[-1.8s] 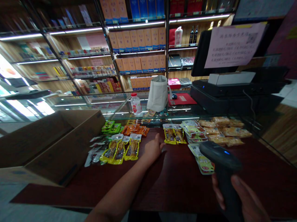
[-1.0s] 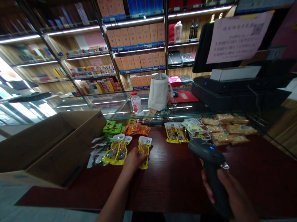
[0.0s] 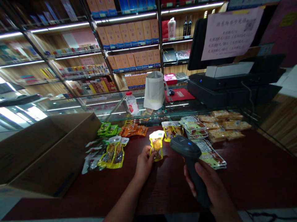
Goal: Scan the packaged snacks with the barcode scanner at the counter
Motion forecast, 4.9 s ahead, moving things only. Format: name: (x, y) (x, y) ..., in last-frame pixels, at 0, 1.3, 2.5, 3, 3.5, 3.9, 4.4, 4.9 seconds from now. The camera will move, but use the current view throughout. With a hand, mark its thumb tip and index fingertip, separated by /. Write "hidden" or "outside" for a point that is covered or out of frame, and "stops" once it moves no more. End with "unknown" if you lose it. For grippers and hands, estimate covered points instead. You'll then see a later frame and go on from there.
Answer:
black handheld barcode scanner: (191, 160) (221, 163) (204, 179) (178, 171) (170, 166) (176, 173) (200, 174) (209, 171)
yellow snack packet: (156, 146) (171, 130) (169, 131) stops
yellow snack packet: (109, 152) (109, 152) (112, 154) (115, 155) (118, 155) (121, 154) (155, 143) (162, 142)
left hand: (155, 152)/(153, 153) (175, 130)/(172, 128) (121, 156)/(110, 153) (121, 154)/(110, 149) (121, 159)/(113, 151) (129, 158)/(125, 150) (156, 148)/(155, 143) (163, 148)/(159, 149)
right hand: (193, 162)/(186, 167) (226, 164)/(213, 167) (208, 183)/(197, 183) (179, 174)/(174, 175) (171, 167)/(167, 168) (178, 175)/(172, 176) (205, 181)/(192, 186) (215, 177)/(200, 181)

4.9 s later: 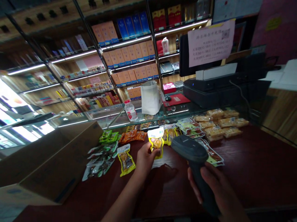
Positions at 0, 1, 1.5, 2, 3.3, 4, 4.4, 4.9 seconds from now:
black handheld barcode scanner: (196, 163) (225, 160) (227, 163) (212, 163) (184, 142) (188, 136) (195, 130) (196, 131)
yellow snack packet: (156, 142) (164, 133) (165, 137) stops
yellow snack packet: (126, 160) (126, 160) (126, 160) hidden (148, 140) (149, 140) (165, 130) (172, 131)
left hand: (158, 150)/(155, 150) (168, 133)/(164, 135) (157, 139)/(152, 137) unknown
right hand: (199, 167)/(189, 175) (229, 161)/(215, 166) (231, 167)/(217, 171) (214, 166)/(202, 167) (185, 142)/(180, 148) (192, 135)/(183, 141) (199, 127)/(190, 132) (200, 128)/(190, 133)

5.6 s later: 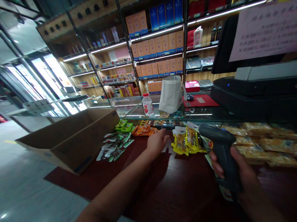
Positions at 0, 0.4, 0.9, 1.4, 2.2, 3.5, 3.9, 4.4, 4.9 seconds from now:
black handheld barcode scanner: (222, 151) (217, 151) (216, 149) (207, 153) (200, 158) (225, 144) (224, 145) (223, 146) (220, 147)
small orange snack packet: (145, 130) (147, 129) (151, 128) (158, 139) (164, 143) (196, 157) (198, 161) stops
small orange snack packet: (153, 132) (153, 132) (153, 132) (153, 132) (153, 132) (153, 132) (153, 132) (161, 131) (161, 138)
left hand: (166, 135)/(164, 129) (149, 129)/(143, 128) (153, 132)/(152, 130) (162, 145)/(160, 142) (165, 148)/(158, 150) (197, 165)/(199, 164) (196, 158)/(195, 162) (161, 133)/(155, 130) (159, 142)/(158, 141)
right hand: (228, 147)/(211, 148) (222, 147)/(208, 150) (221, 147)/(207, 153) (211, 154)/(200, 156) (204, 159)/(195, 165) (236, 143)/(218, 147) (233, 143)/(215, 149) (232, 144)/(214, 144) (228, 144)/(212, 148)

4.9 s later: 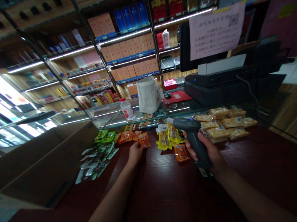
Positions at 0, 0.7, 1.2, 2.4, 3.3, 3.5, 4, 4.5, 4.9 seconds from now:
black handheld barcode scanner: (193, 136) (187, 196) (191, 208) (217, 178) (213, 172) (214, 174) (215, 179) (213, 184) (210, 190)
small orange snack packet: (144, 141) (146, 164) (153, 168) (171, 161) stops
long orange snack packet: (119, 138) (119, 138) (119, 138) (119, 138) hidden hidden (140, 167) (141, 169) (145, 170)
left hand: (146, 145)/(145, 144) (148, 172)/(151, 175) (154, 176)/(156, 180) (170, 159)/(165, 172) (118, 136)/(118, 136) (131, 156)/(133, 155) (137, 173)/(134, 168) (139, 172)/(138, 174) (144, 179)/(141, 180)
right hand: (197, 133)/(187, 138) (192, 207)/(185, 214) (196, 221)/outside (224, 182)/(210, 185) (219, 178)/(207, 185) (221, 179)/(206, 179) (221, 184)/(207, 182) (219, 188)/(202, 177) (216, 198)/(201, 192)

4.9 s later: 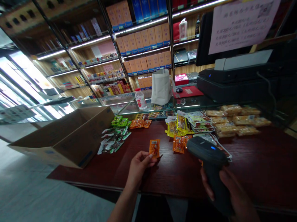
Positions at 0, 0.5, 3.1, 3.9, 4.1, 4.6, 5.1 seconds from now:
black handheld barcode scanner: (212, 165) (201, 172) hidden (210, 160) (205, 159) (195, 162) (205, 162)
long orange snack packet: (155, 149) (161, 147) (198, 156) stops
small orange snack packet: (133, 125) (133, 125) (137, 120) (159, 139) (160, 140) (161, 140) (164, 140)
left hand: (154, 155)/(151, 156) (160, 154)/(157, 155) (138, 123)/(137, 123) (162, 146)/(158, 148) (161, 145)/(159, 148) (161, 146)/(156, 150) (164, 146)/(158, 149)
right hand: (216, 170)/(203, 167) (206, 177)/(195, 183) unknown

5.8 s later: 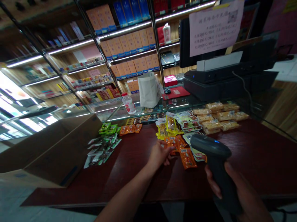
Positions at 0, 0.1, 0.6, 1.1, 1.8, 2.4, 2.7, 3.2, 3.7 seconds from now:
black handheld barcode scanner: (215, 162) (215, 161) (211, 158) (211, 160) (204, 162) (191, 168) (190, 168) (191, 169) (221, 160)
small orange snack packet: (128, 129) (128, 129) (128, 131) (129, 133) (135, 153) (153, 150) (154, 150) (155, 149) (172, 142)
left hand: (173, 145)/(166, 145) (163, 141)/(159, 144) (135, 128)/(131, 128) (129, 134)/(129, 131) (134, 158)/(131, 153) (156, 156)/(152, 159) (157, 156)/(154, 159) (157, 156)/(155, 159) (177, 144)/(169, 146)
right hand: (219, 160)/(206, 173) (219, 160)/(206, 173) (215, 160)/(202, 170) (216, 161)/(204, 169) (210, 163)/(198, 172) (195, 167)/(185, 176) (194, 167)/(186, 183) (196, 169)/(187, 185) (226, 159)/(212, 170)

